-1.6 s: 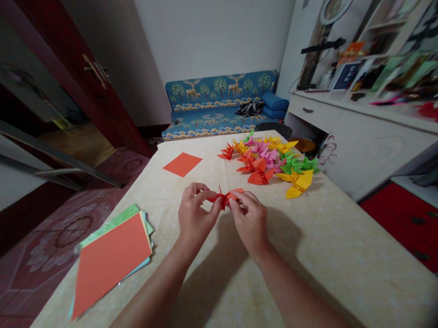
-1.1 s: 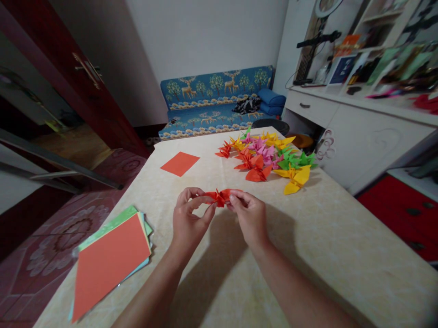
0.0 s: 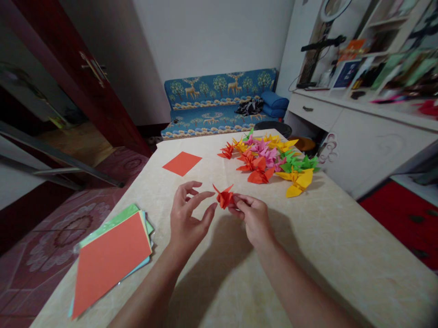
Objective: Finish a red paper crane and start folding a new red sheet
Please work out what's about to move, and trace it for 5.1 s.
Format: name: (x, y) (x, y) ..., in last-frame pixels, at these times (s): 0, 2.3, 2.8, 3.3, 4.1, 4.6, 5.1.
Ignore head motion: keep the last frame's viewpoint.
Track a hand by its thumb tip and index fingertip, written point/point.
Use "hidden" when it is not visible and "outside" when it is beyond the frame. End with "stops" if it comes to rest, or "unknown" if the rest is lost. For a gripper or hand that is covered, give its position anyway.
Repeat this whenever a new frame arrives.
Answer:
red paper crane: (224, 198) (276, 186) stops
red paper sheet: (112, 260) (112, 260) (103, 253) (88, 268) (103, 253) (106, 255) (111, 253)
left hand: (215, 205)/(215, 195) (146, 253)/(139, 247) (141, 249)/(137, 256) (75, 271)/(80, 268) (105, 263)/(107, 262) (103, 272)/(100, 267) (103, 291)/(106, 273)
right hand: (235, 198)/(233, 195) (257, 189)/(262, 181) (250, 193)/(251, 187) (244, 196)/(244, 191) unknown

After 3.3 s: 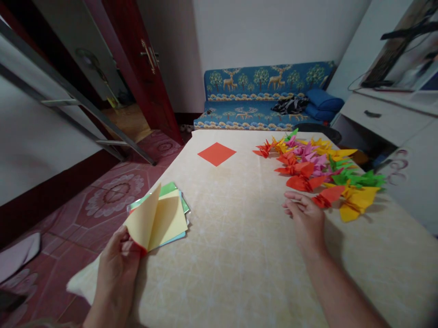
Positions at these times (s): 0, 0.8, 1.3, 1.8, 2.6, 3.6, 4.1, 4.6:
red paper sheet: (142, 228) (155, 219) (157, 222) (158, 221) (157, 223) hidden (250, 218) (250, 219)
left hand: (133, 227)/(136, 226) (154, 228)/(154, 227) (152, 234)/(149, 230) (148, 250)/(150, 236) (146, 254)/(152, 249) unknown

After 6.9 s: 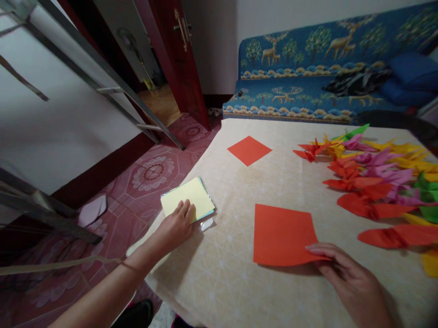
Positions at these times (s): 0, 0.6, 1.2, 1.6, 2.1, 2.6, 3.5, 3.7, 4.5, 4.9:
red paper sheet: (285, 236) (285, 235) (284, 235) (284, 235) (284, 235) (284, 236) (293, 267) (291, 259) (284, 258) (281, 256)
stack of colored paper with plastic sleeve: (188, 203) (186, 203) (192, 209) (194, 211) stops
left hand: (190, 221)/(197, 209) (181, 225)/(184, 220) (187, 226)/(192, 223) (188, 225)/(182, 239) (192, 227)/(197, 229) (202, 235)/(205, 215) (269, 290)/(284, 281) (265, 278)/(278, 276) (262, 243)/(261, 244) (259, 243)/(254, 243)
right hand: (319, 261)/(313, 252) (319, 261)/(312, 251) (318, 260)/(312, 251) (318, 260)/(313, 251) (318, 261)/(312, 251) (318, 260)/(312, 252) (335, 304)/(326, 292) (330, 298)/(322, 291) (318, 278)/(311, 268) (320, 277)/(310, 268)

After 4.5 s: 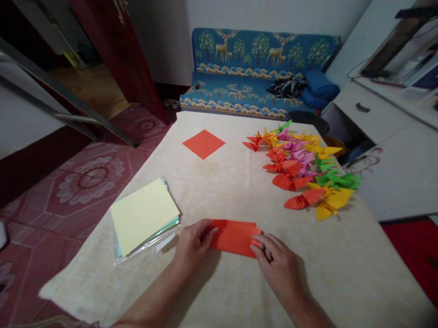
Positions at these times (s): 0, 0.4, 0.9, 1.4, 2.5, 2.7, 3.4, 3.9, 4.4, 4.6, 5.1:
left hand: (215, 229)/(215, 230) (213, 229)/(210, 230) (209, 231)/(206, 230) (205, 227)/(203, 232) (204, 228)/(201, 230) (204, 228)/(201, 230) (203, 228)/(201, 230) (201, 228)/(201, 227) (212, 234)/(217, 232) (227, 248)/(234, 243) (223, 259)/(231, 253)
right hand: (258, 244)/(254, 238) (259, 243)/(253, 238) (259, 240)/(250, 232) (255, 240)/(250, 233) (254, 239)/(250, 232) (254, 238)/(250, 230) (252, 241)/(249, 230) (252, 241)/(248, 229) (252, 239)/(248, 230) (252, 239)/(247, 230) (251, 233)/(252, 237)

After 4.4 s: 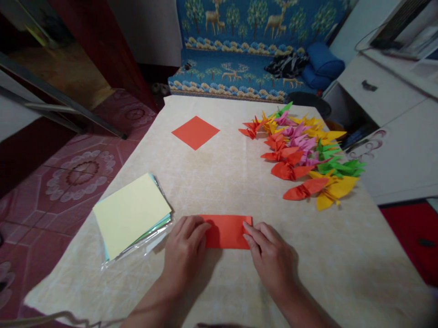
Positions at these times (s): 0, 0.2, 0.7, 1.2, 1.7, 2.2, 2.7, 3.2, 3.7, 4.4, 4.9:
red paper sheet: (226, 231) (224, 230) (223, 231) (225, 232) (225, 240) (225, 211) (227, 218) (228, 224) (231, 227) (239, 210) (232, 195)
left hand: (206, 231)/(212, 228) (223, 246)/(230, 240) (219, 257)/(227, 251) (216, 257)/(223, 249) (214, 263)/(224, 257) (217, 198)/(211, 185) (226, 197)/(228, 198) (219, 194)/(219, 193) (225, 198)/(226, 206) (236, 214)/(235, 227) (215, 196)/(212, 185)
right hand: (249, 234)/(244, 225) (249, 234)/(244, 225) (248, 228)/(249, 232) (242, 224)/(240, 216) (220, 231)/(221, 225) (227, 197)/(229, 200) (240, 195)/(240, 201) (243, 199)/(245, 211) (248, 196)/(248, 209) (260, 190)/(261, 201) (257, 190)/(261, 202)

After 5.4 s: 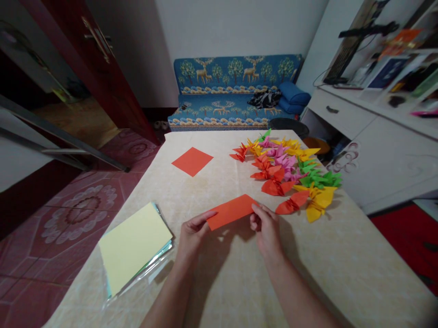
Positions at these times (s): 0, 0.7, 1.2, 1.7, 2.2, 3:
red paper sheet: (231, 211) (227, 216) (224, 213) (224, 214) (218, 216) (220, 226)
left hand: (214, 220)/(215, 213) (209, 216)/(210, 217) (207, 215)/(209, 216) (206, 215)/(209, 215) (199, 211)/(192, 209) (202, 217)/(207, 214)
right hand: (253, 205)/(257, 213) (245, 206)/(247, 201) (247, 208)/(247, 213) (248, 208)/(248, 212) (239, 213)/(241, 210) (241, 230)/(231, 224)

